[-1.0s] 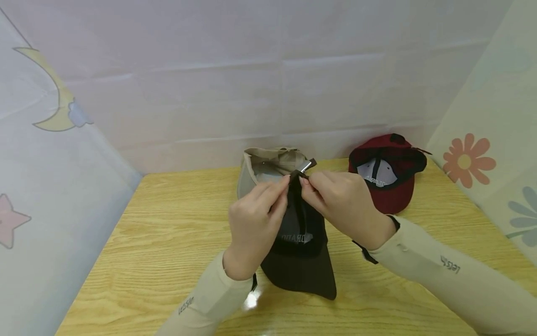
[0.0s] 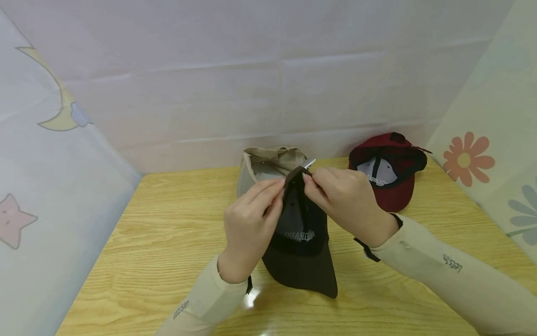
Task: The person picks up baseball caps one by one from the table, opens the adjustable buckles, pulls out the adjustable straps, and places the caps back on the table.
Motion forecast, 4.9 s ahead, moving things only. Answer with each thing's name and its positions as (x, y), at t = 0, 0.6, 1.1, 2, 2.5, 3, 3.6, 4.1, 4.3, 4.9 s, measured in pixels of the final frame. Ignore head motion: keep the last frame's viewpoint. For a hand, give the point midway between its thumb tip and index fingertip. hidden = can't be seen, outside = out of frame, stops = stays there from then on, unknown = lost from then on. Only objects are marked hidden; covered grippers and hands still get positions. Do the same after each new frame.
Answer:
dark brown baseball cap: (299, 236) (306, 222) (299, 224) (303, 224) (298, 220) (291, 215) (287, 208) (285, 206) (283, 206) (282, 204)
left hand: (289, 185) (275, 189) (270, 202) (276, 232) (268, 227) (264, 223) (258, 220) (254, 219) stops
right hand: (321, 186) (332, 179) (328, 182) (332, 180) (332, 184) (316, 197) (314, 208) (330, 199) (336, 198) (334, 209)

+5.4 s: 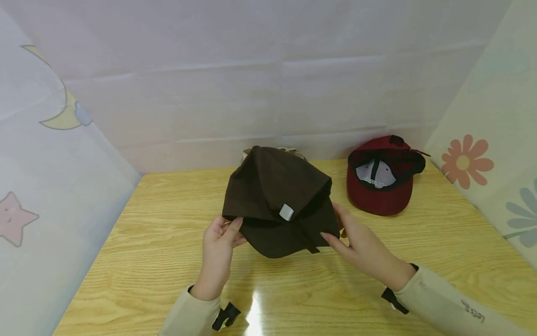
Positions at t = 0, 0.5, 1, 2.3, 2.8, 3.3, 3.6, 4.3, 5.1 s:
dark brown baseball cap: (280, 203) (279, 202) (284, 202) (277, 192) (260, 197) (247, 202) (241, 203) (225, 205) (213, 206)
left hand: (248, 218) (246, 218) (252, 217) (263, 231) (249, 233) (236, 236) (231, 238) (217, 239) (207, 238)
right hand: (330, 221) (326, 240) (325, 245) (323, 238) stops

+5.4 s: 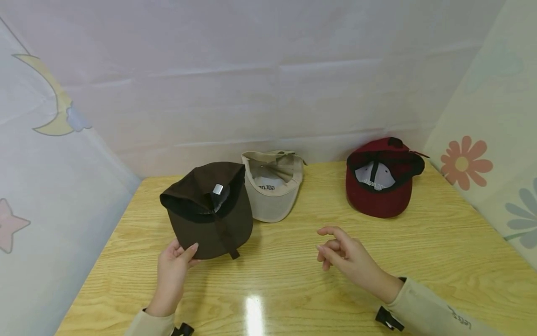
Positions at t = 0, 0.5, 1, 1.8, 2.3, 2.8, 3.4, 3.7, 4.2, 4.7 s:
dark brown baseball cap: (207, 211) (201, 212) (194, 214) (196, 215) (194, 214) (192, 209) (193, 204) stops
left hand: (200, 242) (194, 243) (186, 240) (184, 237) (178, 232) (176, 223) (173, 215) (171, 211) (165, 203) (181, 205)

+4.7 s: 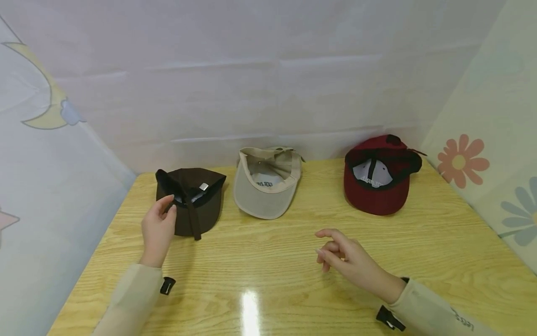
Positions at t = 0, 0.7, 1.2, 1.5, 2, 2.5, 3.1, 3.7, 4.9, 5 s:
beige baseball cap: (268, 182) (268, 182) (268, 182) (268, 182) (268, 182) (268, 182) (270, 183) (270, 185) (273, 194) (272, 194)
left hand: (178, 202) (202, 204) (221, 203) (229, 201) (233, 199) (240, 196) (251, 196) (255, 200) (250, 219) (250, 219)
right hand: (322, 246) (322, 250) (322, 254) (322, 255) (321, 256) (320, 258) (319, 261) (321, 260) (325, 235) (324, 234)

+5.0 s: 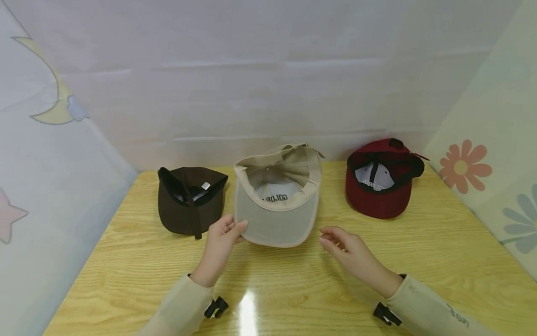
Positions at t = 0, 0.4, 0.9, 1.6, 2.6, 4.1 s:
beige baseball cap: (277, 196) (277, 196) (285, 201) (295, 204) (298, 203) (303, 214)
left hand: (252, 220) (252, 223) (257, 227) (265, 234) (270, 240) (277, 207)
right hand: (327, 237) (327, 235) (326, 232) (327, 228) (335, 222) (342, 233)

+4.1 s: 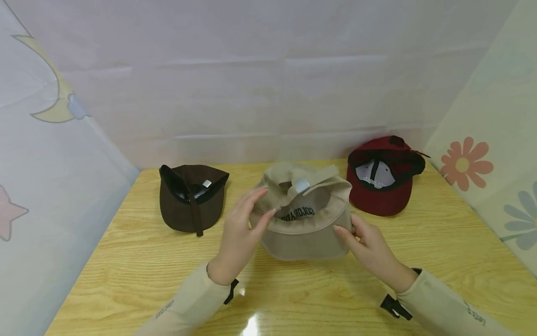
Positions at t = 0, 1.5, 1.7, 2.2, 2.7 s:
beige baseball cap: (304, 211) (291, 212) (290, 214) (288, 215) (280, 212)
left hand: (277, 204) (283, 220) (279, 216) (272, 190) (274, 173)
right hand: (342, 230) (336, 226) (334, 224) (335, 223) (329, 205)

